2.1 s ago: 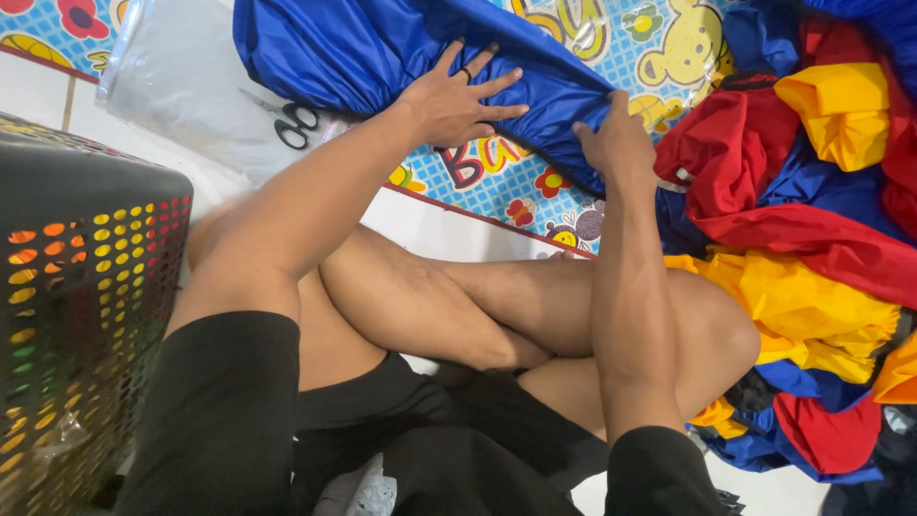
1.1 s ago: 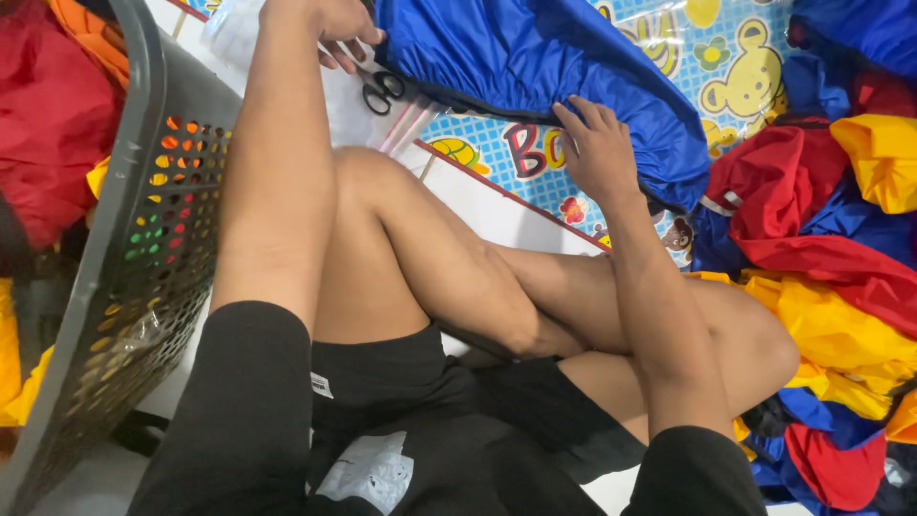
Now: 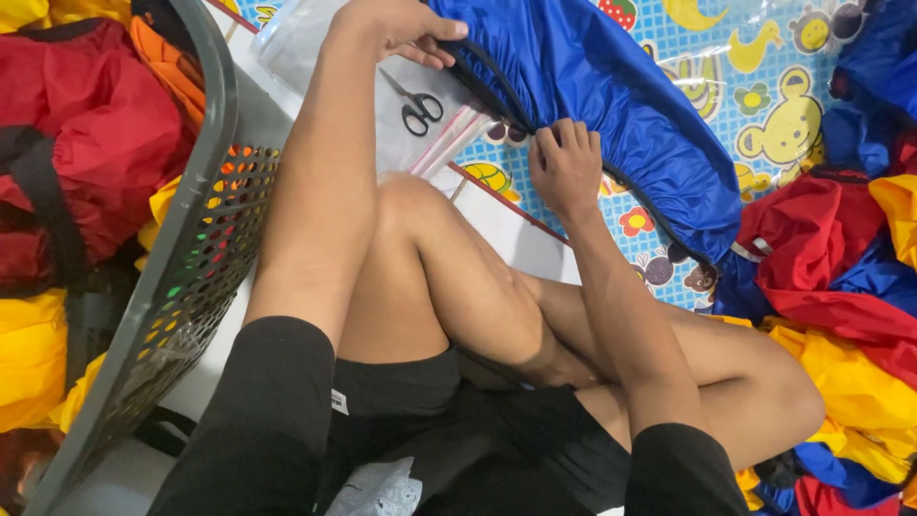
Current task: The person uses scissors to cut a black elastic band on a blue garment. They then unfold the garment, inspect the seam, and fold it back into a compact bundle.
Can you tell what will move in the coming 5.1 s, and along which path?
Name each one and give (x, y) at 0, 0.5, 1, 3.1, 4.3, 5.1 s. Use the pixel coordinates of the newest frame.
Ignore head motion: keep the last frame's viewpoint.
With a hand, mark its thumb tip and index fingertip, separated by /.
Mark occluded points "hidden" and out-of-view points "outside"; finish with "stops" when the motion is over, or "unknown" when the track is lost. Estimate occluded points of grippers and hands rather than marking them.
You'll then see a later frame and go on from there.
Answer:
blue fabric cover with black elastic edge: (595, 97) (589, 94) (602, 89) (562, 76) (511, 36) (532, 34)
left hand: (467, 25)/(460, 36) (443, 31)/(426, 44) (454, 46)/(446, 32) outside/(542, 4) (615, 105)/(620, 97) (671, 124)/(690, 67)
right hand: (537, 135)/(544, 144) (539, 134)/(538, 127) (507, 114)/(512, 94) (626, 64)/(657, 39) (644, 168)/(634, 171) (640, 186)/(659, 177)

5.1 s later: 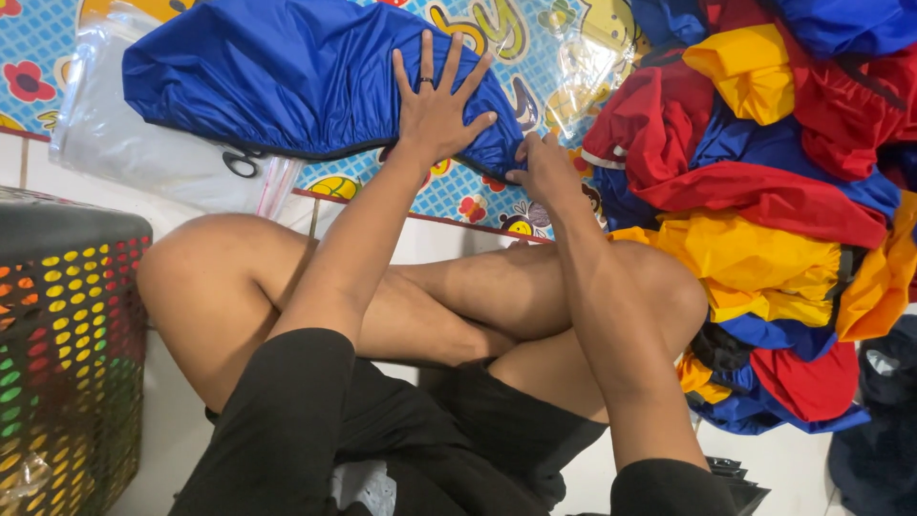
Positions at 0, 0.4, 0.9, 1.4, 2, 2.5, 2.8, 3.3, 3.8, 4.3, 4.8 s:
blue fabric cover with black elastic edge: (330, 79) (325, 78) (321, 72) (349, 88) (352, 87) (353, 86) (351, 86) (355, 85) (358, 86) (348, 76) (347, 87)
left hand: (497, 112)/(491, 52) (474, 86)/(485, 87) (440, 136)/(450, 135) (338, 148)/(351, 141) (342, 140)/(349, 135) (399, 150)/(421, 143) (400, 148)/(418, 145) (402, 152)/(425, 144) (408, 162)/(450, 136) (390, 117)/(399, 124) unknown
right hand: (508, 174)/(522, 158) (515, 156)/(517, 153) (507, 148)/(510, 153) (450, 155)/(450, 156) (453, 154)/(455, 147) (457, 163)/(464, 155) (459, 163)/(467, 158) (498, 172)/(502, 166) (500, 174)/(505, 172) (488, 160)/(504, 161) (358, 101)/(363, 63)

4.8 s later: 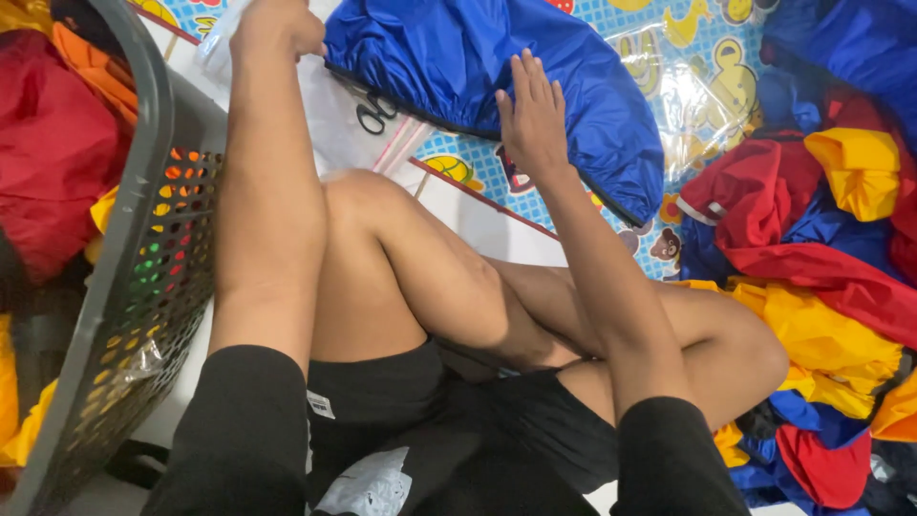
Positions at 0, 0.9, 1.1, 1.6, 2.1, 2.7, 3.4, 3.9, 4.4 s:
blue fabric cover with black elastic edge: (494, 79) (549, 106) (601, 85) (575, 102) (575, 124) (553, 112) (561, 117) (557, 113) (555, 112)
right hand: (502, 95)/(514, 62) (512, 78)/(525, 45) (642, 71)/(564, 94) (641, 140)/(647, 140) (633, 191)/(649, 189) (624, 171)/(635, 173) (629, 184)/(641, 190) (630, 197)/(638, 195) (627, 192)/(639, 191)

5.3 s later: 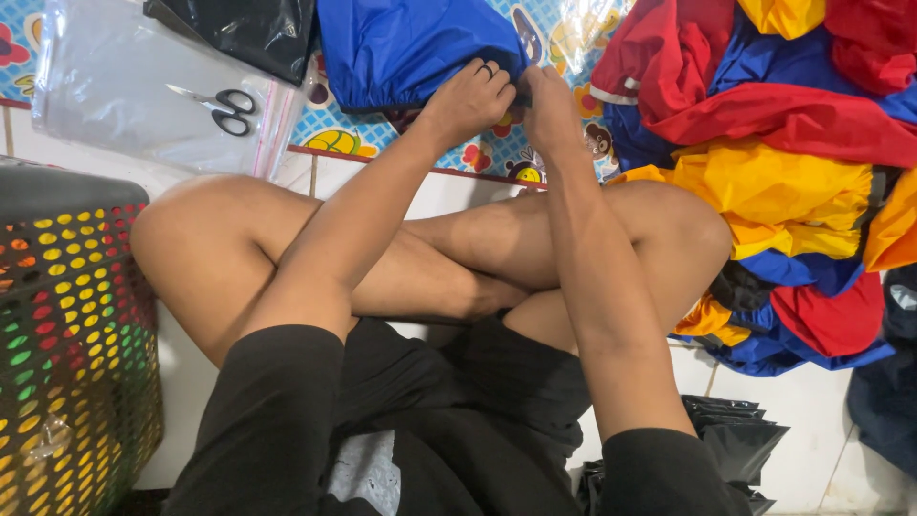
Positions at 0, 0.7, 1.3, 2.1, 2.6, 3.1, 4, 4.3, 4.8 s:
blue fabric cover with black elastic edge: (413, 50) (421, 55) (430, 224) (446, 203) (613, 215) (574, 206) (474, 123) (510, 172) (530, 161)
left hand: (498, 88)/(497, 96) (520, 66)/(513, 59) (423, 196)/(417, 173) (443, 218)/(431, 160) (418, 223)/(403, 193) (387, 235)/(364, 217) (289, 106)/(314, 107) (340, 156)/(358, 142) (359, 139)/(346, 132)
right hand: (530, 107)/(523, 96) (529, 54)/(546, 24) (444, 182)/(446, 147) (524, 164)/(522, 141) (882, 199)/(845, 177) (844, 161)/(817, 147) (664, 121)/(663, 103) (725, 121)/(723, 106) (775, 169)/(776, 136)

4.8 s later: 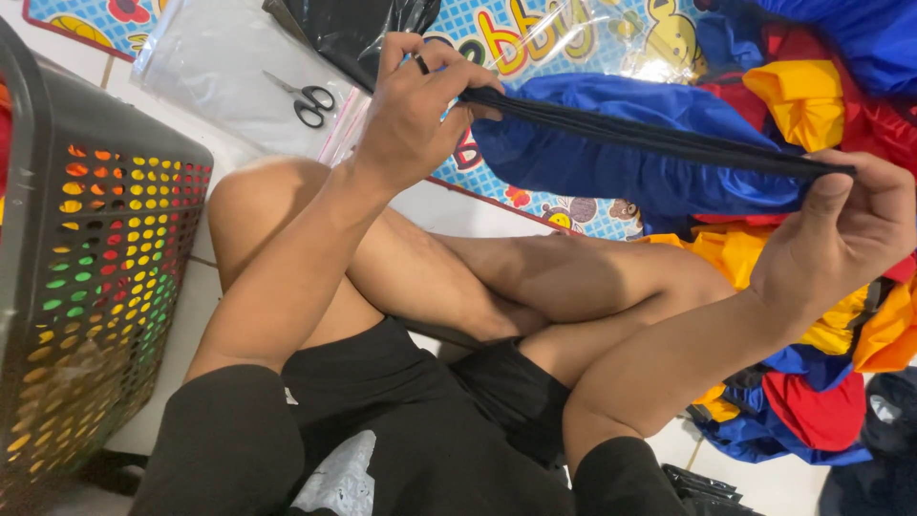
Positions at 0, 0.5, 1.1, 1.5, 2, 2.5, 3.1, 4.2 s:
blue fabric cover with black elastic edge: (638, 143) (566, 158) (543, 247) (530, 245) (511, 261) (482, 259) (534, 181) (541, 179)
left hand: (495, 102)/(496, 91) (476, 84)/(467, 81) (514, 233)/(523, 236) (522, 198)/(535, 196) (532, 227)/(530, 180) (508, 217)/(511, 150) (536, 167)/(541, 108) (528, 135)/(544, 149)
right hand: (839, 176)/(834, 162) (768, 140)/(763, 138) (678, 140)/(658, 138) (589, 193)/(579, 173) (549, 202)/(541, 187) (525, 217)/(497, 184) (568, 173)/(562, 159) (545, 134)/(570, 139)

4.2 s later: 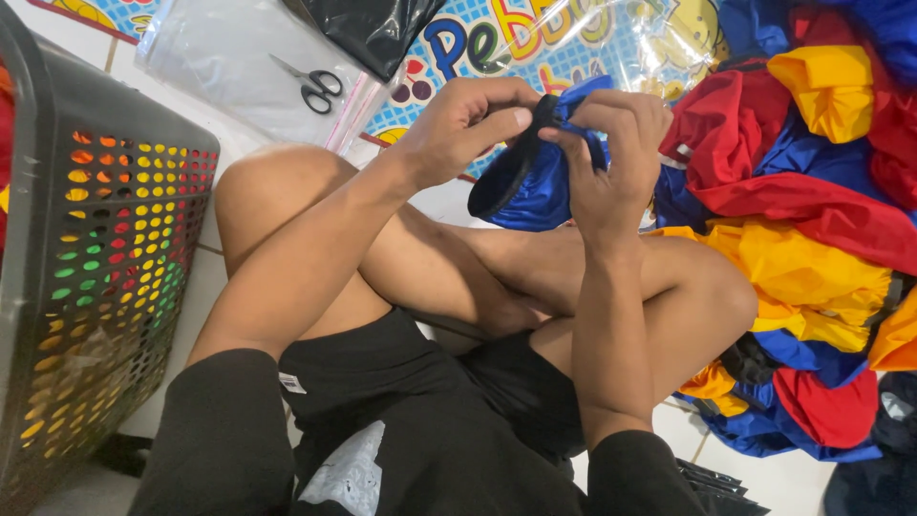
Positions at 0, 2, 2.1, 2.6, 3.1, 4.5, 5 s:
blue fabric cover with black elastic edge: (542, 165) (526, 78) (528, 76) (523, 79) (516, 85) stops
left hand: (529, 118)/(545, 133) (489, 16)/outside (499, 27)/outside (497, 38)/outside (492, 41)/outside (532, 88)/(493, 1) (508, 46)/(496, 2)
right hand: (546, 117)/(573, 123) (456, 185)/(443, 174) (451, 188)/(438, 173) (679, 2)/(636, 23) (592, 16)/(575, 20) (555, 43)/(584, 11) (558, 41)/(591, 3)

